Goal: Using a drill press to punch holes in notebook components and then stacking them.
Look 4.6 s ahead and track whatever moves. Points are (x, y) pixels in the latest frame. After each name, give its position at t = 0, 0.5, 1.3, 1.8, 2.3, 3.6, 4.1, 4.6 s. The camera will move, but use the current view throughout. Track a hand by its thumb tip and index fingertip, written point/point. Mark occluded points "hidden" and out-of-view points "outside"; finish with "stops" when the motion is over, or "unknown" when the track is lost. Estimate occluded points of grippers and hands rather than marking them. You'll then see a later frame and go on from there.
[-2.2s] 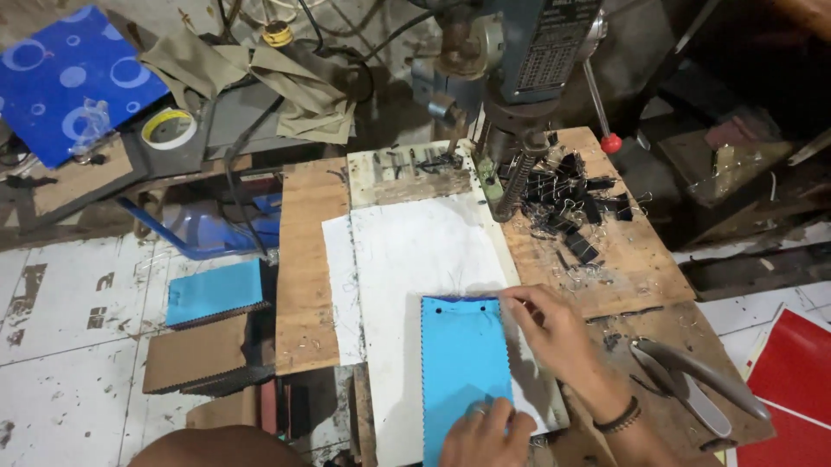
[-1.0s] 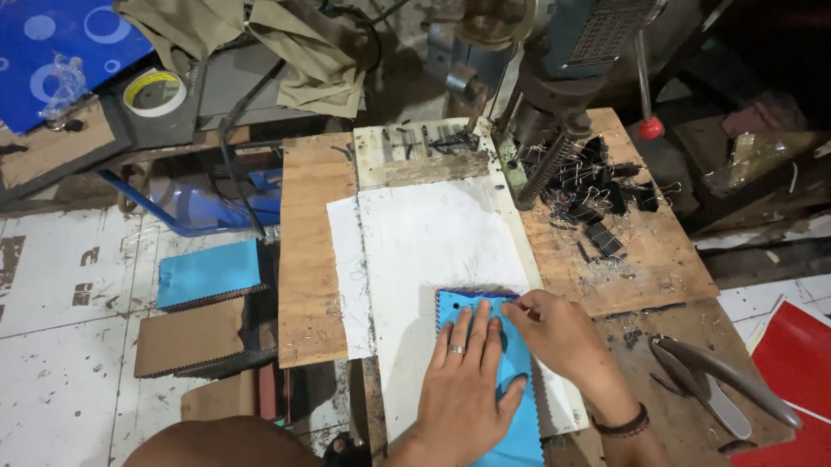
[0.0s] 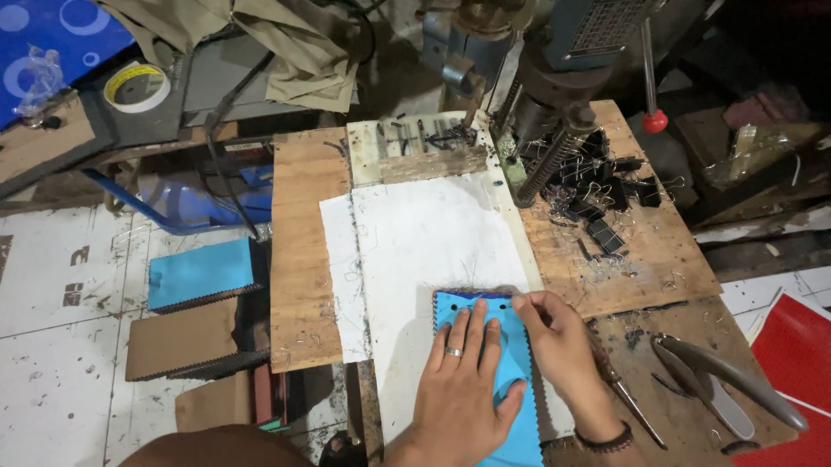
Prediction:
blue fabric swatch stack with punched holes: (487, 379) (488, 388) (484, 345) (487, 347) (487, 347) (511, 438) (462, 411) (412, 384)
black binder clip: hidden hidden (497, 443) (493, 438) (614, 410) (614, 410) (614, 410) hidden
left hand: (527, 383)/(497, 321) (508, 382)/(494, 326) (478, 418)/(463, 360) (481, 421)/(458, 361) (456, 403)/(427, 361) (488, 440)/(465, 427) unknown
right hand: (519, 296)/(518, 314) (547, 329)/(546, 328) (552, 408)/(548, 463) (486, 435)/outside (603, 429)/(600, 461) unknown

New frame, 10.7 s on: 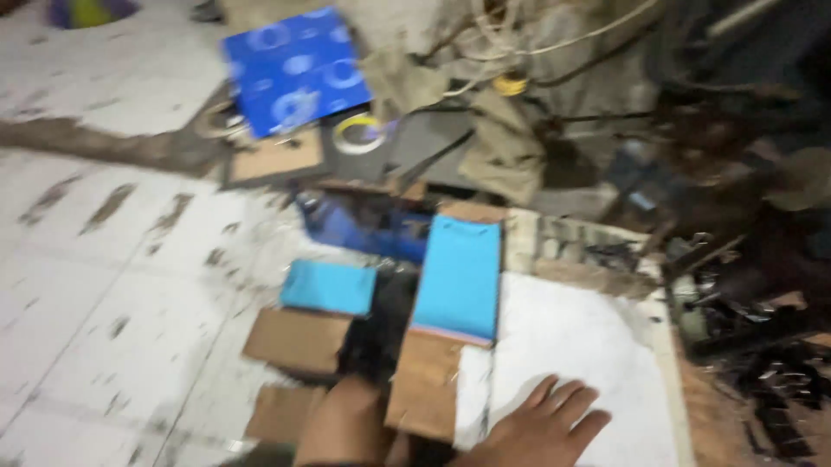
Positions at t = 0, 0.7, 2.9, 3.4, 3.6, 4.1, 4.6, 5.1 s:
brown fabric swatch stack: (297, 340) (297, 340) (270, 336) (290, 343) (252, 363) outside outside outside
left hand: (602, 461)/(602, 412) outside/(600, 414) (337, 335)/(332, 338) (241, 314)/(257, 313) (209, 345)/(215, 330) outside (591, 400)/(598, 381) outside

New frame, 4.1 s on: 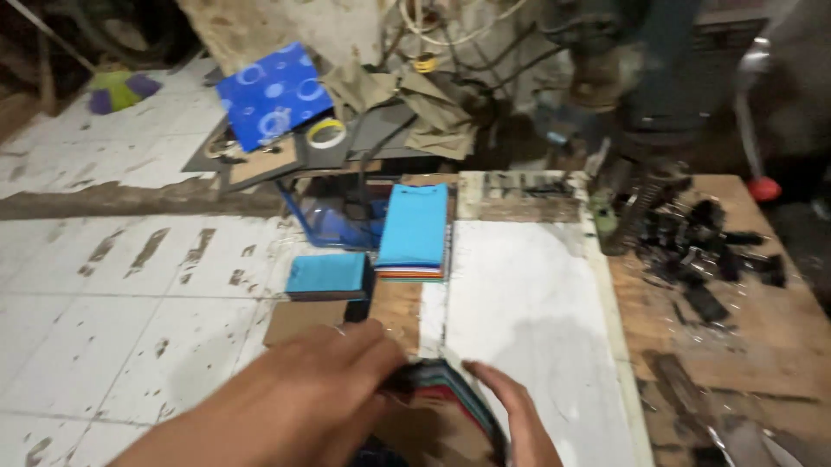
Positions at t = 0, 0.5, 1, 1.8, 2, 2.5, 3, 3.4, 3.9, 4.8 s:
brown fabric swatch stack: (435, 418) (531, 361) (524, 338) (507, 333) (499, 332) (479, 323) (498, 330) (509, 329) (417, 300) hidden
left hand: (384, 394)/(402, 377) (520, 294)/(529, 282) (499, 437)/(502, 406) (495, 430)/(499, 400) (495, 429)/(496, 399) (487, 428)/(489, 402) (488, 428)/(494, 399) (499, 446)/(507, 413) (436, 406)/(454, 386) (340, 354)/(309, 342)
right hand: (470, 450)/(484, 367) (564, 394)/(576, 365) (560, 451)/(562, 415) (588, 377)/(596, 374) (541, 336)/(567, 370) (525, 331)/(534, 344) (563, 372)/(588, 371) (572, 419)/(580, 410) unknown

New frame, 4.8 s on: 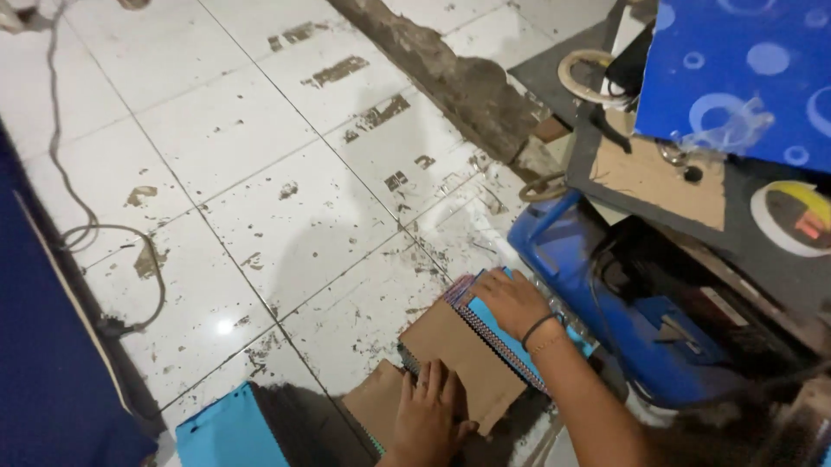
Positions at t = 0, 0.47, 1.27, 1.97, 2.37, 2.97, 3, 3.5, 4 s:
blue fabric swatch stack without holes: (519, 327) (522, 327) outside outside outside outside outside outside outside
left hand: (477, 427)/(452, 371) (480, 424)/(454, 365) outside outside outside outside outside outside outside
right hand: (505, 300)/(473, 289) (521, 295)/(507, 297) outside outside outside outside outside outside outside

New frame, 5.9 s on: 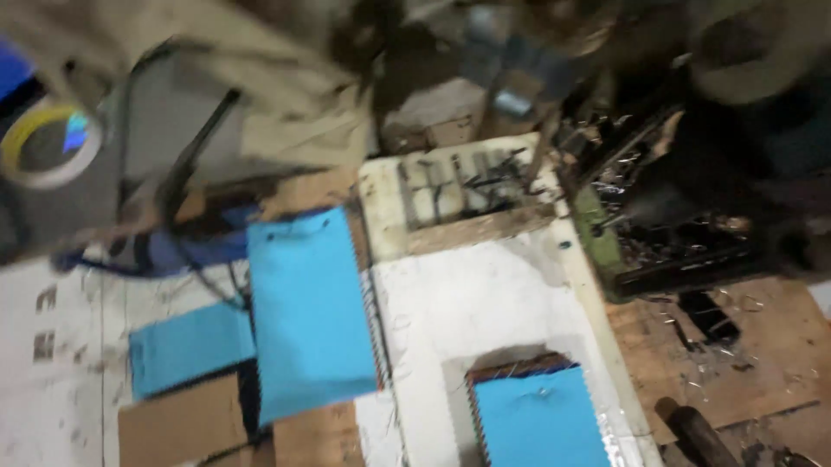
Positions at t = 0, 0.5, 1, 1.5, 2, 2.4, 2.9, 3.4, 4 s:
blue fabric swatch stack without holes: (545, 435) (545, 435) outside outside outside outside outside outside outside

